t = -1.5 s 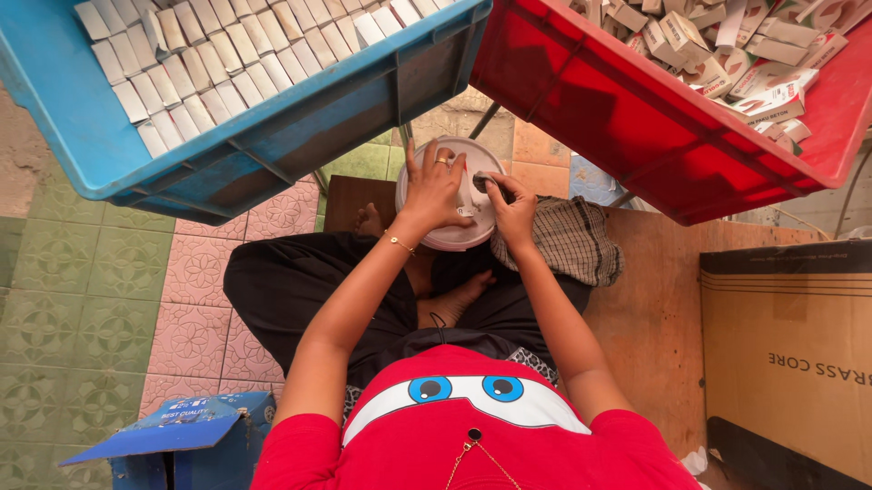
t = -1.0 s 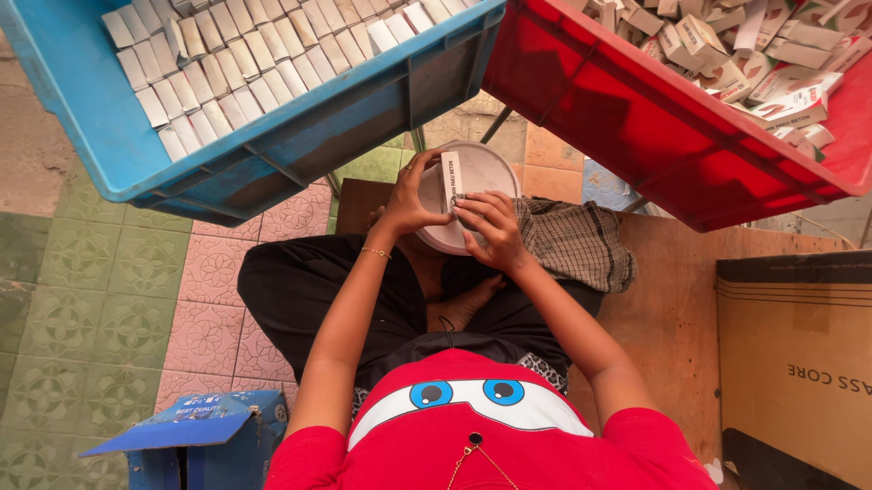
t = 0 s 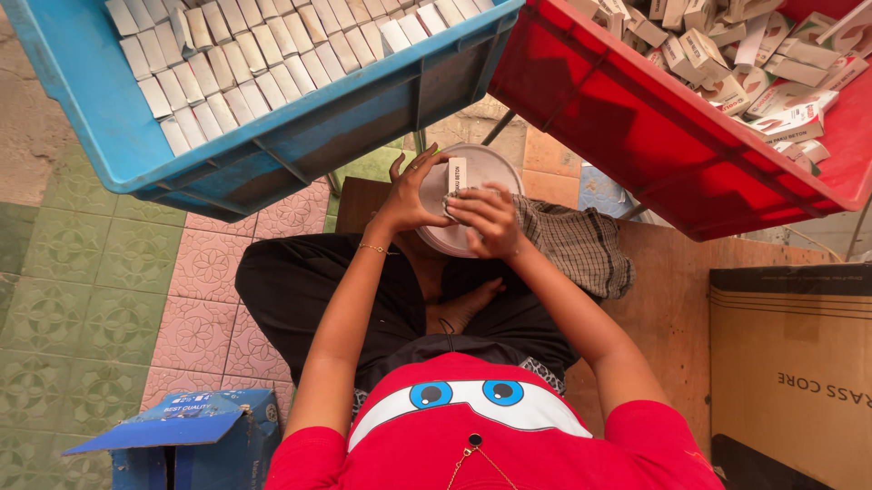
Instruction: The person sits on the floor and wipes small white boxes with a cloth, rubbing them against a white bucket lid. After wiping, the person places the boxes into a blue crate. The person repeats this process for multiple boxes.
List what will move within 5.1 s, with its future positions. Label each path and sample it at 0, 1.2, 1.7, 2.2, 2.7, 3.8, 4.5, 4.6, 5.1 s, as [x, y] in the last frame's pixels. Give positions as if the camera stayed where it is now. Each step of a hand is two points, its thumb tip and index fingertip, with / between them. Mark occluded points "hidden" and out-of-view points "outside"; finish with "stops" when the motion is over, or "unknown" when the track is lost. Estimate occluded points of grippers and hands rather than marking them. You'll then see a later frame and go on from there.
left hand: [454, 225]/[449, 158] [454, 229]/[445, 158] [449, 227]/[441, 159] [464, 219]/[449, 154] [453, 235]/[441, 175] stops
right hand: [467, 233]/[446, 212] [458, 241]/[440, 202] [467, 214]/[447, 186] [475, 233]/[462, 195] [444, 235]/[439, 199] [448, 200]/[455, 170] [469, 208]/[471, 174] [444, 237]/[448, 194] [467, 229]/[467, 194]

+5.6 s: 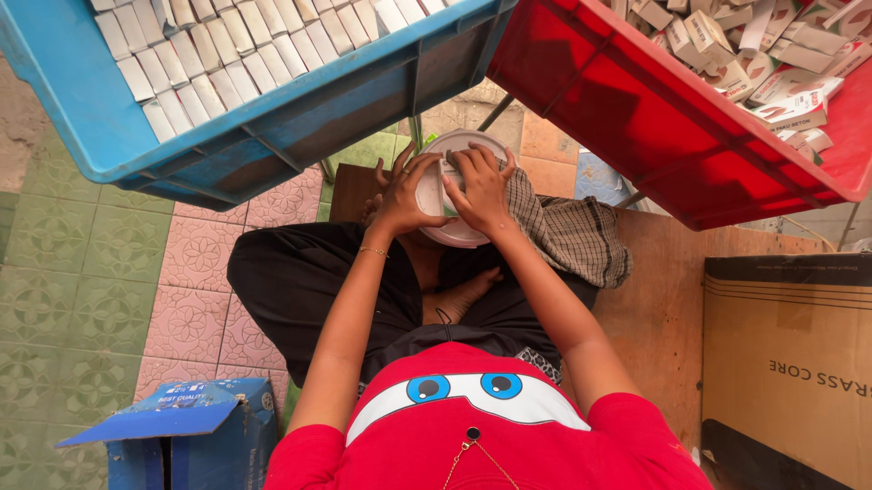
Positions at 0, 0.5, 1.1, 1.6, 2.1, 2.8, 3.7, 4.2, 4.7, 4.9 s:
checkered cloth: [570, 235] [552, 224] [563, 232] [566, 233] [576, 238] [566, 232] [573, 237] [569, 235] stops
right hand: [442, 177]/[450, 156] [423, 237]/[425, 197] [435, 223]/[451, 176] [432, 189]/[449, 159] [457, 177]/[465, 157] [449, 239]/[448, 198] [446, 180]/[463, 158] [447, 210]/[457, 175] [434, 210]/[448, 172] [447, 222]/[457, 187]

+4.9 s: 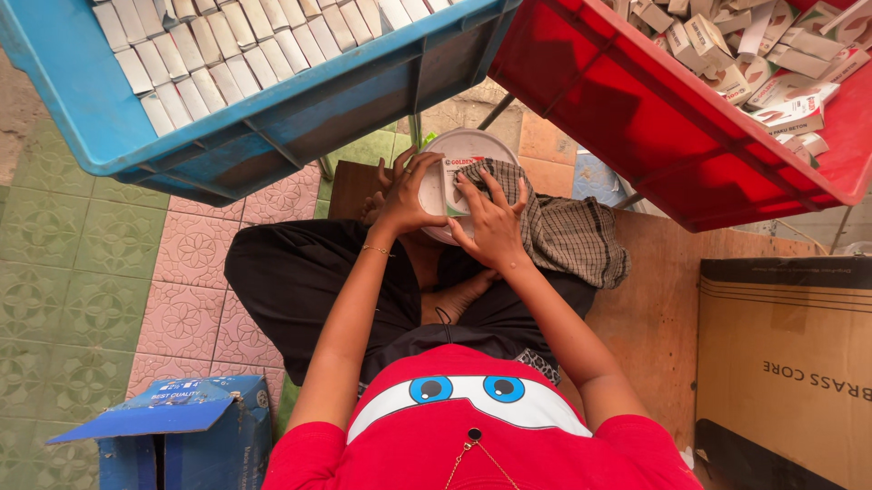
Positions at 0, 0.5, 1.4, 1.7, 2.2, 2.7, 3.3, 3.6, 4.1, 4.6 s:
small white printed box: [462, 185] [457, 183] [455, 186] [459, 182] [453, 182] [459, 185] [454, 181] [455, 186] [463, 183] [473, 171]
checkered cloth: [567, 234] [571, 235] [560, 228] [560, 229] [566, 234] [571, 236] [570, 235] [563, 232] [569, 236] [588, 235]
left hand: [446, 219]/[441, 159] [450, 218]/[440, 160] [448, 224]/[441, 160] [449, 222]/[440, 159] [445, 214]/[441, 160] [448, 219]/[441, 160] [450, 221]/[442, 159] [447, 221]/[440, 158] [462, 213]/[462, 147] [470, 211]/[460, 144]
right hand: [448, 219]/[458, 185] [440, 180]/[459, 148] [435, 217]/[447, 170] [440, 233]/[449, 186] [432, 199]/[450, 151] [443, 214]/[462, 168] [433, 184]/[452, 140] [438, 216]/[450, 168] [447, 223]/[460, 175] [477, 225]/[484, 175]

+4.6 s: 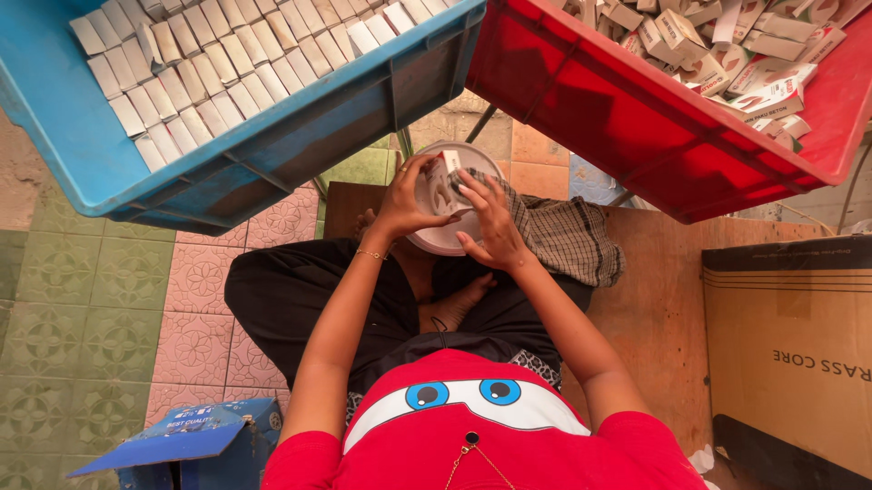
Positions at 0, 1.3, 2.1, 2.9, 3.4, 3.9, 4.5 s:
small white printed box: [451, 182] [433, 193] [429, 190] [433, 190] [444, 192] stops
left hand: [451, 221]/[436, 158] [444, 229]/[427, 167] [440, 230]/[425, 165] [435, 238]/[421, 154] [444, 235]/[429, 163] [433, 229]/[421, 170] [432, 229]/[424, 168]
right hand: [455, 234]/[456, 185] [424, 244]/[429, 198] [424, 247]/[413, 201] [441, 252]/[433, 201] [454, 255]/[463, 202] [422, 243]/[424, 205] [407, 246]/[422, 195]

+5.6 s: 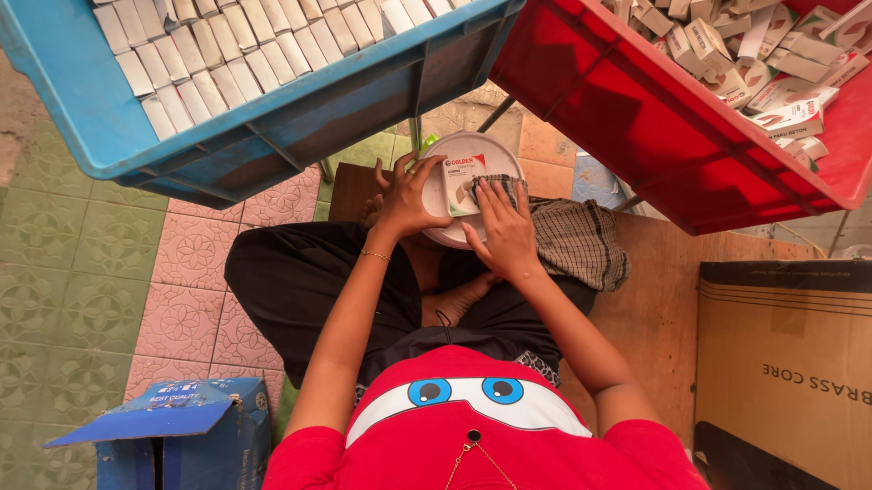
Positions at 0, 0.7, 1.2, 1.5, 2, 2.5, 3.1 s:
small white printed box: [466, 184] [466, 185] [450, 172] [409, 100] outside outside [366, 6]
left hand: [449, 223]/[444, 157] [451, 216]/[431, 153] [453, 191]/[421, 160] [412, 151]/[366, 101] outside outside outside
right hand: [461, 227]/[477, 188] [499, 169]/[503, 149] [474, 169]/[471, 159] [444, 131]/[447, 87] outside outside outside

